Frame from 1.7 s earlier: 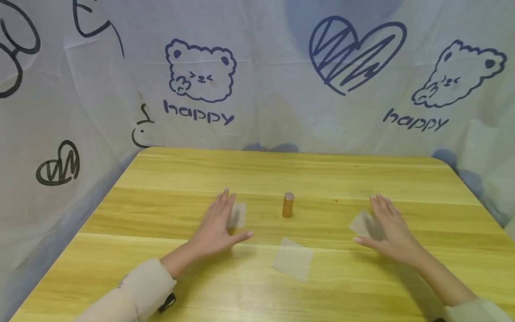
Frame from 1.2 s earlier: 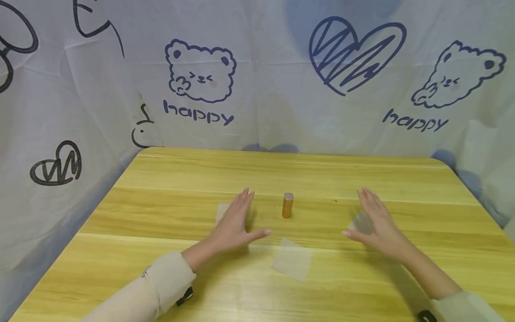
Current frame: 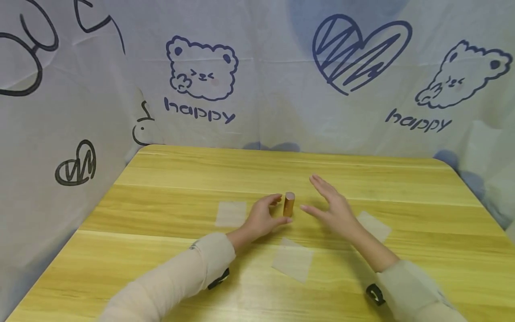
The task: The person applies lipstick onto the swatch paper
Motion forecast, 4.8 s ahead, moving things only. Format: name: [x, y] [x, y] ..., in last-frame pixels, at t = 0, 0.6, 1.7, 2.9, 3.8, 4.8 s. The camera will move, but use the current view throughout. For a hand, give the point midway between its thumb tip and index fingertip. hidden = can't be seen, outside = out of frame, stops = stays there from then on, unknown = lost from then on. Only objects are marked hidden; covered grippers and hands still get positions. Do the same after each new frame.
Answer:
red lipstick in gold tube: [288, 211] [288, 210] [289, 209] [287, 215] [281, 232] [283, 234]
gold lipstick cap: [290, 199] [290, 199] [292, 198] [301, 211] [302, 234] [303, 236]
left hand: [284, 205] [286, 207] [287, 209] [282, 215] [279, 231] [283, 234]
right hand: [302, 190] [287, 193] [288, 196] [298, 208] [293, 236] [295, 237]

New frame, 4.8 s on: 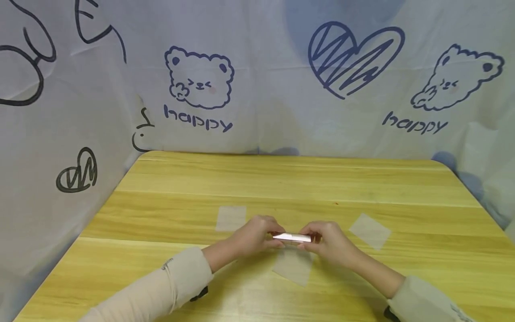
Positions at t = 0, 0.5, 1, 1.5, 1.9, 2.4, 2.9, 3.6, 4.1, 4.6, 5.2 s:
red lipstick in gold tube: [282, 237] [281, 232] [275, 230] [269, 221] [269, 222] [272, 226] [274, 227] [275, 226] [277, 223] [281, 222] [283, 223]
gold lipstick cap: [303, 239] [301, 234] [308, 223] [305, 211] [303, 211] [301, 213] [302, 212] stops
left hand: [282, 237] [279, 232] [268, 229] [263, 224] [262, 226] [266, 231] [269, 233] [270, 231] [274, 228] [278, 229] [280, 229]
right hand: [294, 240] [294, 236] [301, 225] [301, 213] [297, 213] [296, 215] [298, 214] [301, 200] [292, 206] [279, 214] [278, 217]

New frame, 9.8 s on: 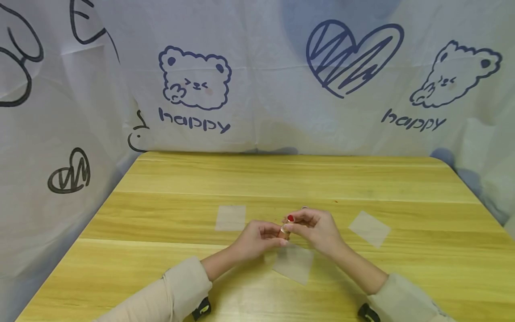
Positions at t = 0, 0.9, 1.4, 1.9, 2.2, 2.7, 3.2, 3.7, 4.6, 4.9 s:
red lipstick in gold tube: [287, 226] [286, 221] [270, 211] [240, 202] [228, 201] [218, 206] [216, 206] [216, 208] [223, 205] [225, 203]
left hand: [284, 234] [282, 228] [264, 217] [237, 209] [225, 207] [213, 209] [212, 207] [215, 208] [224, 202] [225, 201]
right hand: [283, 221] [282, 213] [279, 206] [266, 207] [255, 206] [243, 210] [244, 212] [241, 215] unknown

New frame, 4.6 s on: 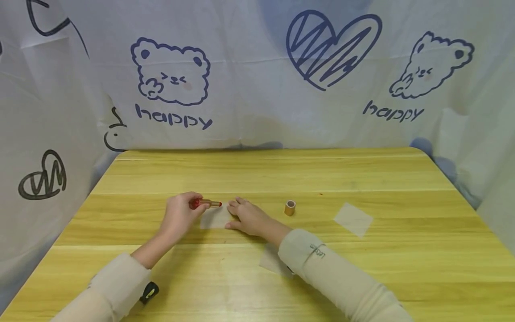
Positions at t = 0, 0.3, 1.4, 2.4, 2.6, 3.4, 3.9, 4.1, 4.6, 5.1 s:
red lipstick in gold tube: [207, 203] [209, 202] [213, 203] [212, 206] [212, 207] [207, 213] [202, 218] [201, 219] [198, 222] [195, 216]
left hand: [207, 200] [209, 199] [212, 199] [212, 204] [211, 206] [206, 213] [201, 217] [200, 218] [199, 219] [196, 216]

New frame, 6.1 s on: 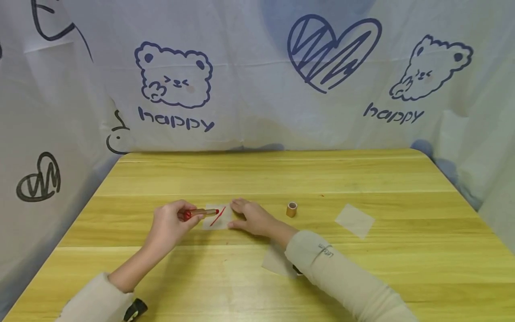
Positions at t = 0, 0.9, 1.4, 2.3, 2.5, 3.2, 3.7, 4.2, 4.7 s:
red lipstick in gold tube: [200, 212] [203, 214] [212, 218] [231, 230] [235, 233] [253, 242] [265, 244] [271, 245] [273, 244]
left hand: [201, 212] [203, 214] [211, 219] [228, 232] [231, 235] [249, 242] [260, 244] [267, 244] [270, 242]
right hand: [229, 211] [238, 213] [251, 224] [277, 243] [280, 246] [287, 253] stops

